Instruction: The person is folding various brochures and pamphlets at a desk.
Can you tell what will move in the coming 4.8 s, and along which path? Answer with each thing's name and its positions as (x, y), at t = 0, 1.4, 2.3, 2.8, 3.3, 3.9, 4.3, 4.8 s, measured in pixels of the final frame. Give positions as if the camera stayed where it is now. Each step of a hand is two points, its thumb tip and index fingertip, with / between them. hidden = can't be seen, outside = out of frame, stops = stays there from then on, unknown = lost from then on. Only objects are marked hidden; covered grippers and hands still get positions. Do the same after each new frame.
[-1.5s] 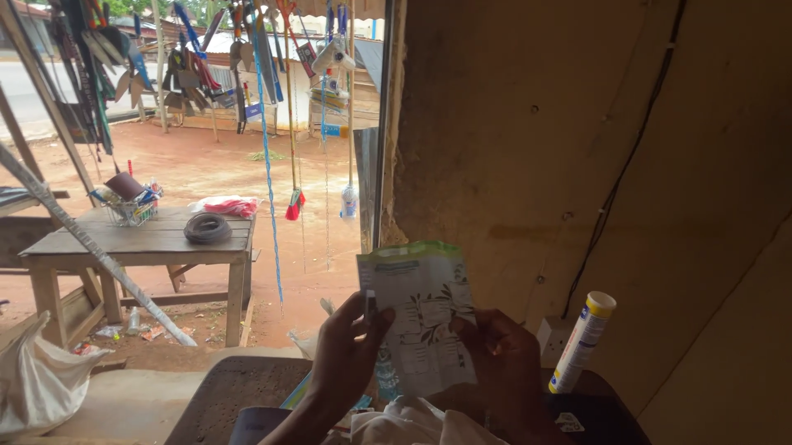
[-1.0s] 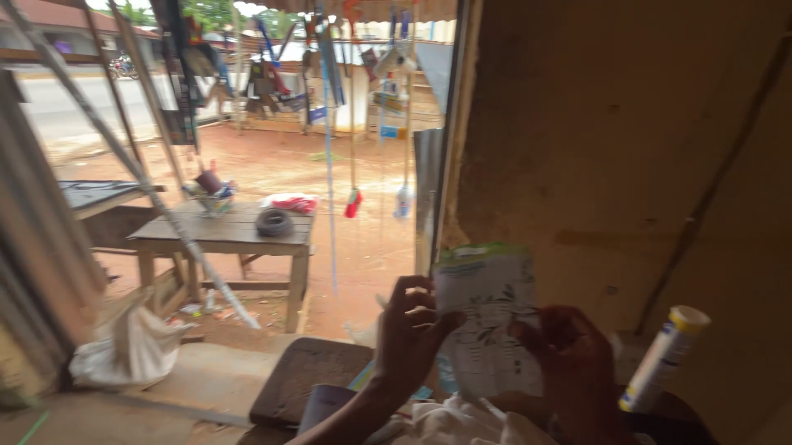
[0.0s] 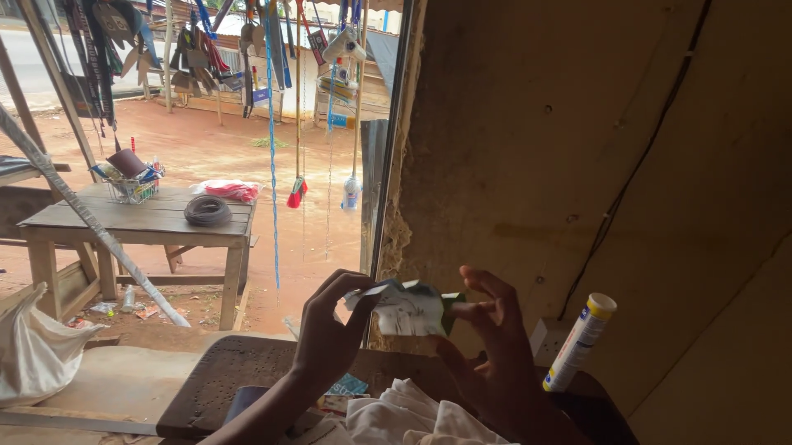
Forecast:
green and white brochure: (406, 309) (421, 302) (438, 317) (463, 328) (439, 326) (439, 317) (441, 322) (409, 307)
left hand: (375, 296)/(372, 286) (397, 312)/(390, 305) (406, 323)/(409, 303) (427, 330)/(431, 300) (418, 335)/(409, 299) (401, 305)/(383, 281) (412, 317)/(408, 298) (386, 303)/(384, 299)
right hand: (428, 345)/(445, 311) (449, 321)/(458, 321) (472, 315)/(464, 305) unknown

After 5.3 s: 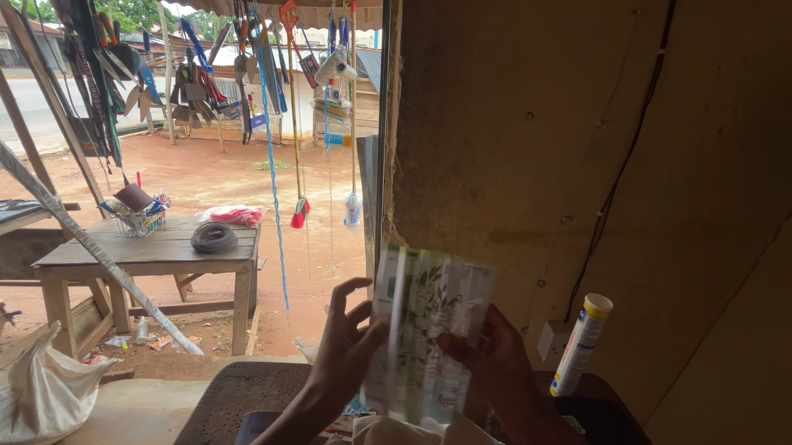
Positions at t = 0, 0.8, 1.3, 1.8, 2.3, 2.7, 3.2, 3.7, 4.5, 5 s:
green and white brochure: (428, 334) (426, 326) (427, 330) (405, 322) (426, 340) (430, 346) (425, 328) (427, 339) (444, 348) (445, 356)
left hand: (389, 317)/(375, 288) (404, 327)/(386, 306) (406, 336)/(403, 318) (413, 338)/(388, 309) (431, 354)/(415, 324) (412, 340)/(403, 306) (399, 330)/(404, 326) (402, 323)/(405, 327) (416, 348)/(420, 337) (421, 347)/(421, 344)
right hand: (444, 338)/(454, 310) (446, 338)/(453, 314) (449, 331)/(453, 321) (476, 327)/(436, 313) (421, 346)/(460, 290) (448, 333)/(460, 347) (431, 362)/(425, 364) (431, 371)/(426, 377) (480, 312)/(478, 327) (486, 312)/(473, 318)

